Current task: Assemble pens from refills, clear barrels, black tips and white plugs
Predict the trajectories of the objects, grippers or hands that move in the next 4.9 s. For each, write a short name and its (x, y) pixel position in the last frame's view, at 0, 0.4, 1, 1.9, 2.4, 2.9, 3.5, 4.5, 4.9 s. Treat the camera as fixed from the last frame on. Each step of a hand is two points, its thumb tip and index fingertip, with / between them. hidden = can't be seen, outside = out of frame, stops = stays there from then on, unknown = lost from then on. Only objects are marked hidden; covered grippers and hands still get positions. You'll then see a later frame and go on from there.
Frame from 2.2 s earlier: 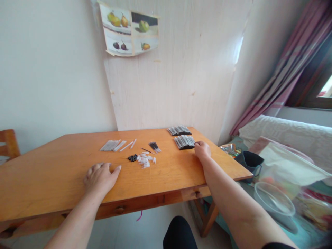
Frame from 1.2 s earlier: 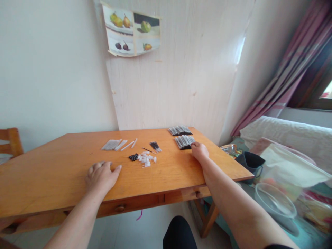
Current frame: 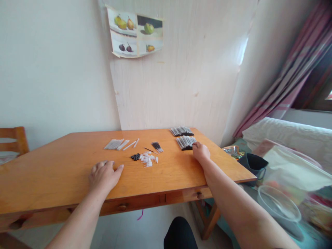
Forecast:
clear pen barrel: (130, 145) (130, 145) (130, 145) (130, 145) (130, 145) (121, 143) (121, 140) (120, 140) (124, 140)
left hand: (122, 166)/(113, 164) (122, 167)/(114, 165) (123, 167)/(116, 166) (124, 156)/(119, 155) (126, 150)/(125, 151) (122, 147)/(123, 145) (124, 139)/(124, 137) (121, 138)/(121, 136) (125, 139)/(126, 138)
right hand: (195, 146)/(192, 146) (190, 143)/(189, 140) (158, 140)/(158, 137) (160, 142)/(160, 140) (160, 141)/(160, 140) (161, 141)/(162, 140) (159, 145)/(159, 145) (158, 152)/(158, 154) (158, 155)/(159, 156)

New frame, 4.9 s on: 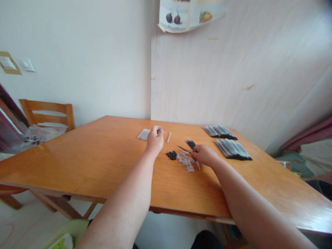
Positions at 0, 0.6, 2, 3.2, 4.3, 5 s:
clear pen barrel: (160, 131) (166, 135) (173, 144) (172, 138) (172, 138) (174, 142)
black ink refill: (185, 149) (190, 135) (183, 143) hidden hidden hidden
black pen tip: hidden hidden hidden hidden (177, 154) (185, 142)
left hand: (161, 130)/(162, 129) (169, 137)/(170, 136) (174, 146)/(180, 145) (174, 142)/(177, 139) (174, 142)/(178, 140) (175, 145)/(180, 142)
right hand: (194, 155)/(195, 157) (198, 139)/(199, 139) (193, 140)/(196, 143) (180, 158)/(176, 158) (179, 154)/(177, 155) (186, 143)/(186, 142)

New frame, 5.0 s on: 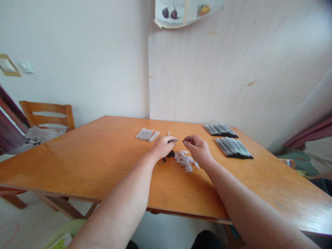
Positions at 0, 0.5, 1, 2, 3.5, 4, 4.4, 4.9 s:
clear pen barrel: (173, 141) (174, 142) (174, 143) (176, 144) (173, 133) (173, 137) stops
black pen tip: (184, 141) (181, 142) (180, 143) (181, 143) (175, 128) (171, 128) (167, 129) (166, 130)
left hand: (173, 144)/(178, 141) (174, 146)/(180, 143) (174, 147)/(181, 144) (177, 147)/(184, 145) (177, 137)/(180, 132) (171, 128)/(171, 130) (166, 128)/(167, 130) (167, 129)/(166, 130)
right hand: (184, 142)/(185, 142) (182, 144)/(182, 144) (182, 145)/(182, 145) (183, 140)/(184, 149) (186, 138)/(184, 143) (177, 147)/(179, 149) stops

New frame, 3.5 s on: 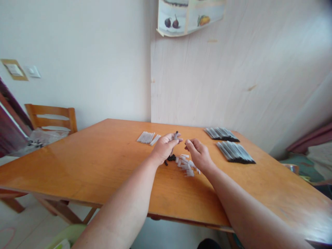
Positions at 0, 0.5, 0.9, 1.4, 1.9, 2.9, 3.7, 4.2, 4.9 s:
black pen tip: (177, 132) (172, 132) (168, 132) (168, 133) (168, 133) (169, 131) (169, 130) (159, 128) (159, 127)
left hand: (178, 141)/(181, 136) (173, 132)/(172, 134) (168, 132)/(168, 133) (169, 133)/(168, 134) (168, 132)/(166, 133) (168, 132)/(169, 132) (179, 138)/(180, 139) (170, 133)/(170, 135) (170, 134)/(170, 135)
right hand: (187, 142)/(186, 147) (179, 151)/(180, 153) (180, 151)/(180, 154) (180, 151)/(180, 155) (181, 149)/(182, 150) (185, 148)/(183, 155) (185, 145)/(183, 151) (196, 154)/(199, 156) (199, 170)/(198, 167)

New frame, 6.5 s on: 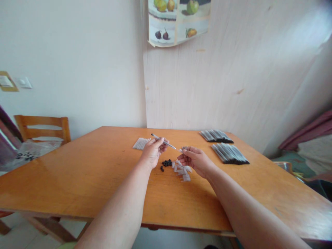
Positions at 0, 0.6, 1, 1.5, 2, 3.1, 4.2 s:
clear pen barrel: (164, 142) (167, 143) (168, 144) (170, 145) (171, 145) (171, 146) (193, 137)
black pen tip: (153, 134) (155, 135) (156, 136) (158, 138) (160, 138) (164, 137) hidden
translucent white plug: (182, 150) (181, 152) (181, 152) (181, 151) (184, 152) hidden (186, 130)
left hand: (164, 139)/(164, 141) (167, 140)/(167, 141) (170, 141)/(169, 143) (172, 143)/(171, 144) (174, 143)/(173, 146) (172, 143)/(172, 143) (171, 148)/(171, 138)
right hand: (183, 151)/(183, 153) (180, 152)/(181, 154) (180, 152)/(181, 155) (181, 152)/(183, 156) (183, 152)/(185, 156) (186, 147)/(187, 151) (202, 145)/(202, 150)

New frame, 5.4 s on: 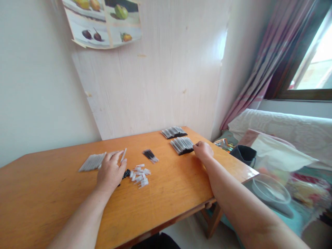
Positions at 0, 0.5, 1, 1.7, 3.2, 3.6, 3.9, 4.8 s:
clear pen barrel: (123, 155) (123, 155) (123, 155) (123, 155) (119, 157) (117, 158) (119, 160) (115, 160)
right hand: (195, 146)/(195, 149) (196, 147)/(196, 150) (197, 146)/(196, 151) (188, 143)/(188, 146) (125, 161)/(130, 160) (124, 162)/(125, 163) (139, 149)/(141, 150) (155, 158)/(157, 160)

